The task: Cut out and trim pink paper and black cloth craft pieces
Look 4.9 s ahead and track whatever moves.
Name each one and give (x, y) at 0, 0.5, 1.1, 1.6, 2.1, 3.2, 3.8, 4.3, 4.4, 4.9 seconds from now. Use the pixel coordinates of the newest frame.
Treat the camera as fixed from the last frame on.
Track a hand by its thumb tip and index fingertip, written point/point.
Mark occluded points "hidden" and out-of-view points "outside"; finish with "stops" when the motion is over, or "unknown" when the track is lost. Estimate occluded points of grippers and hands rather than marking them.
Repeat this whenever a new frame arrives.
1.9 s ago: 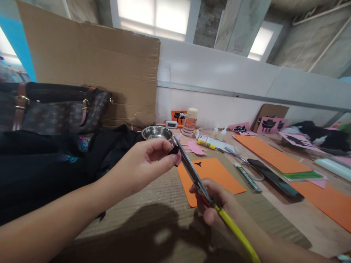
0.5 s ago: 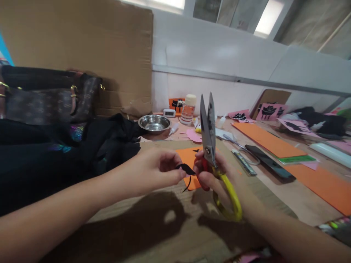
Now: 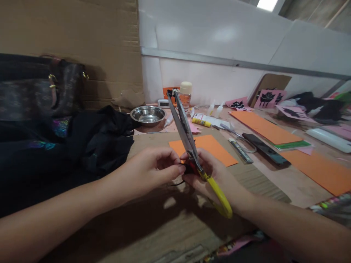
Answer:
yellow-handled scissors: (195, 159) (202, 155) (197, 164) (193, 163) (195, 165) (196, 168) stops
small black cloth piece with pink paper template: (185, 168) (184, 164) (151, 109) (151, 107) (159, 122) (163, 127) (164, 128) stops
left hand: (186, 171)/(182, 175) (188, 169)/(186, 172) (155, 114)/(147, 122) (156, 112)/(145, 122) (169, 129)/(157, 136) (170, 137)/(159, 143) stops
right hand: (181, 178)/(182, 161) (184, 170)/(187, 156) (198, 181)/(184, 173) (201, 180)/(181, 173) (192, 182)/(183, 172) (187, 182)/(187, 177) (193, 181)/(184, 173) (191, 181)/(186, 174) stops

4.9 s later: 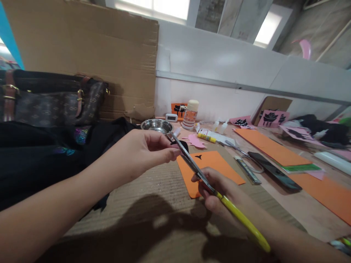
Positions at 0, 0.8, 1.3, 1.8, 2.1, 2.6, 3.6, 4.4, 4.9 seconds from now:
yellow-handled scissors: (207, 185) (209, 184) (220, 159) (213, 180) (218, 177) (209, 183) (209, 187) stops
small black cloth piece with pink paper template: (179, 146) (178, 142) (184, 156) (194, 190) (197, 184) (182, 154) stops
left hand: (183, 153)/(173, 158) (183, 150)/(178, 157) (186, 159)/(177, 163) (195, 188)/(191, 195) (200, 186)/(197, 192) (187, 155)/(181, 159) (186, 158)/(180, 164) stops
right hand: (203, 198)/(196, 191) (202, 197)/(193, 186) (209, 169)/(206, 162) (195, 189)/(196, 174) (197, 184)/(200, 170) (207, 206)/(196, 187) (207, 205)/(194, 190) (205, 206)/(196, 193) (200, 204)/(195, 189)

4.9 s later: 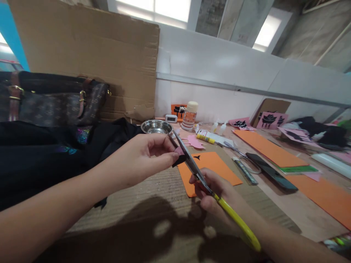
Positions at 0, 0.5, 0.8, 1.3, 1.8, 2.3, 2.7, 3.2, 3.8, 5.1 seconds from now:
left hand: (183, 156)/(177, 161) (183, 154)/(178, 162) (184, 155)/(177, 163) (185, 155)/(178, 164) (184, 157)/(177, 165) (184, 155)/(177, 163) (185, 154)/(178, 162) (185, 153)/(178, 162) (187, 150)/(181, 159) (185, 153)/(177, 164)

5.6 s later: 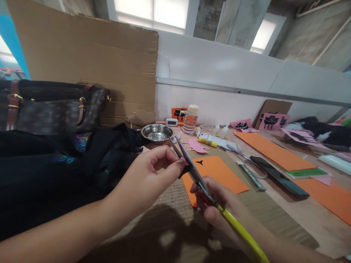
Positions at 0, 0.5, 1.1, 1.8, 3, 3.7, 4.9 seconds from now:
small black cloth piece with pink paper template: (184, 166) (184, 165) (182, 166) (181, 165) (179, 154) (172, 139) (183, 154)
left hand: (189, 160)/(180, 172) (187, 161)/(180, 171) (185, 163)/(180, 172) (185, 162)/(182, 168) (182, 155)/(176, 161) (175, 140)/(167, 144) (183, 158)/(180, 164)

